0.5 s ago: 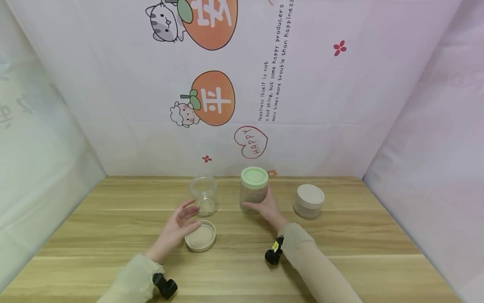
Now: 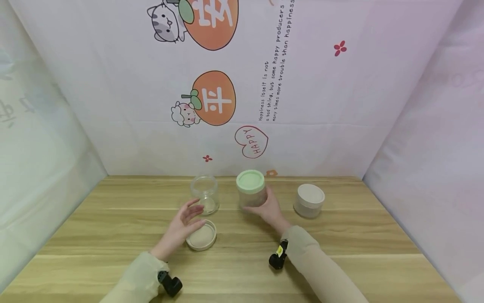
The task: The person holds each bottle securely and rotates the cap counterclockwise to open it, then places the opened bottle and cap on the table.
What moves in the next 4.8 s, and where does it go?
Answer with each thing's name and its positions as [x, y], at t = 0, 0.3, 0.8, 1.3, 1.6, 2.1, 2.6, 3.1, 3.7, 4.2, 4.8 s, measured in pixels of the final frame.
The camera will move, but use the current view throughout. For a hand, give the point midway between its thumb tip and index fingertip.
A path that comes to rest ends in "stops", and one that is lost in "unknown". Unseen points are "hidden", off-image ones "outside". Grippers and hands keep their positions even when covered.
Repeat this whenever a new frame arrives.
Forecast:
light green jar lid: [250, 181] [243, 189] [246, 197] [246, 217] [243, 224] [239, 229] [241, 227] [238, 230] stops
tall clear glass jar: [252, 198] [250, 202] [255, 211] [261, 227] [260, 233] [257, 235] [258, 234] [257, 236] stops
left hand: [207, 210] [208, 210] [212, 211] [224, 215] [231, 216] [251, 233] [254, 228] [250, 238] [248, 240] [245, 238] [247, 232]
right hand: [256, 195] [253, 201] [258, 210] [264, 226] [262, 232] [260, 236] stops

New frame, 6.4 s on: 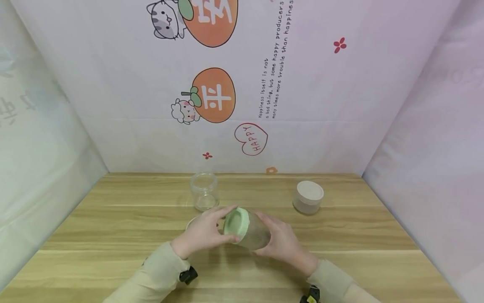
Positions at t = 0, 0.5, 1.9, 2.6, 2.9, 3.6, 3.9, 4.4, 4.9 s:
left hand: [244, 222] [245, 237] [243, 237] [245, 229] [245, 227] [244, 225] [243, 239] [239, 240] [238, 238]

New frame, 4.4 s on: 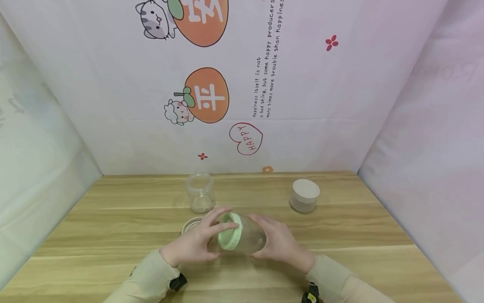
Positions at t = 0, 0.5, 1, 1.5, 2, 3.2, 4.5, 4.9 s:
left hand: [234, 240] [234, 239] [234, 238] [235, 234] [235, 232] [235, 226] [235, 240] [233, 240]

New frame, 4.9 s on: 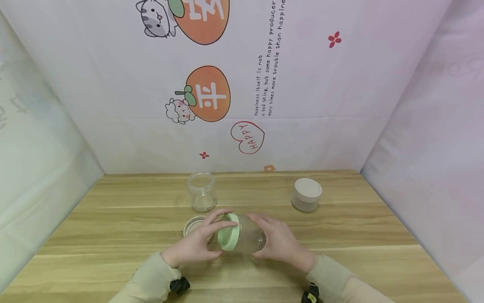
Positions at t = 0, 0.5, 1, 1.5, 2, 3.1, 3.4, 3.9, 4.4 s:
left hand: [235, 239] [235, 239] [236, 235] [236, 232] [236, 229] [236, 231] [237, 240] [237, 245] [234, 242]

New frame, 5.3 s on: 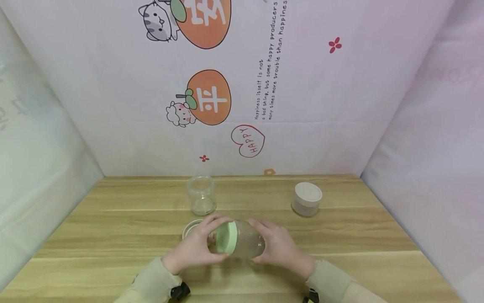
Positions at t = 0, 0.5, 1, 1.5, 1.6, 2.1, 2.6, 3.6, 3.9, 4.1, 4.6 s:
left hand: [237, 238] [236, 233] [236, 230] [236, 227] [236, 227] [238, 237] [236, 244] [231, 237] [228, 237] stops

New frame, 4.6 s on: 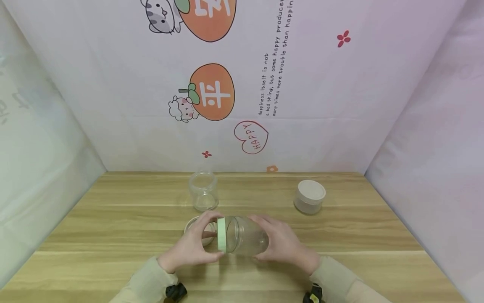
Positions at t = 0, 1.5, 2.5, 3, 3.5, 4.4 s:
light green jar lid: [222, 235] [252, 236] [259, 238] stops
tall clear glass jar: [247, 236] [288, 217] [294, 216] [292, 219] [291, 218] [283, 201]
left hand: [228, 235] [257, 235] [263, 234] [263, 234] [262, 231] [240, 215]
right hand: [256, 236] [296, 221] [299, 222] [299, 225] [298, 224] [287, 202]

